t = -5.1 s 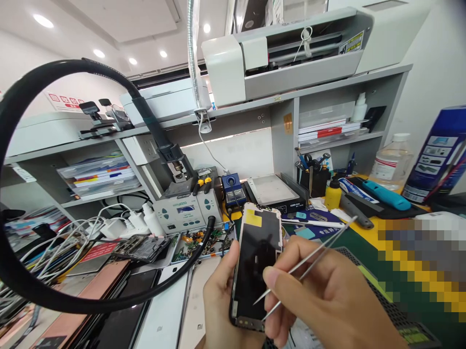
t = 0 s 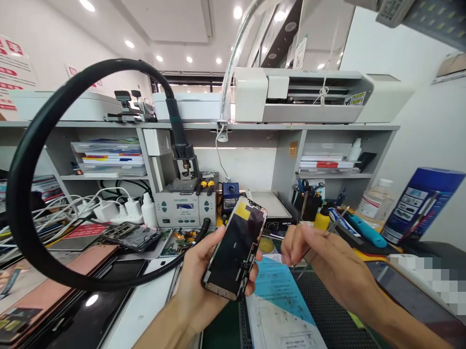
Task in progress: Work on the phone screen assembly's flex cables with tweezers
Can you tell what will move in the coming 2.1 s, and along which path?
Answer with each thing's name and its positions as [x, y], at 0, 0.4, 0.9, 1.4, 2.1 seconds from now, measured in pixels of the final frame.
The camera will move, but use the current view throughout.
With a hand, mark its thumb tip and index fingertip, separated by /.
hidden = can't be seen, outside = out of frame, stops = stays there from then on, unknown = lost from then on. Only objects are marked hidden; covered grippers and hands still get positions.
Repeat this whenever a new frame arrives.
black phone screen assembly with yellow sticker: [234, 248] [242, 257] [247, 265] [255, 271] [249, 272]
metal tweezers: [323, 238] [302, 249] [294, 253] [300, 266] [305, 258]
left hand: [226, 226]/[259, 239] [237, 231]/[261, 249] [245, 238]/[270, 265] [259, 249]/[270, 281] [248, 240]/[272, 272]
right hand: [305, 227]/[296, 266] [288, 229]/[280, 261] [275, 239]/[272, 262] [271, 261]/[278, 291] [293, 235]/[286, 269]

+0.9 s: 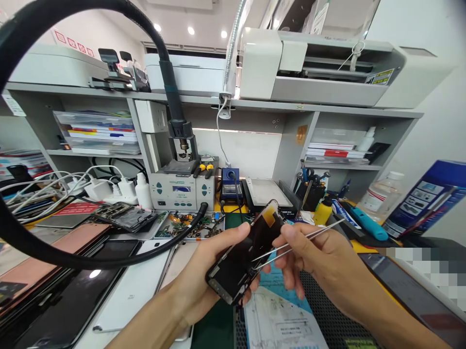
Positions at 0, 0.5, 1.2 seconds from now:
black phone screen assembly with yellow sticker: [245, 252] [254, 259] [247, 260]
metal tweezers: [299, 242] [306, 257] [313, 248]
left hand: [245, 224]/[271, 254] [260, 236]/[270, 270] [248, 226]/[273, 260]
right hand: [280, 227]/[273, 251] [274, 249]/[279, 281] [301, 223]/[289, 258]

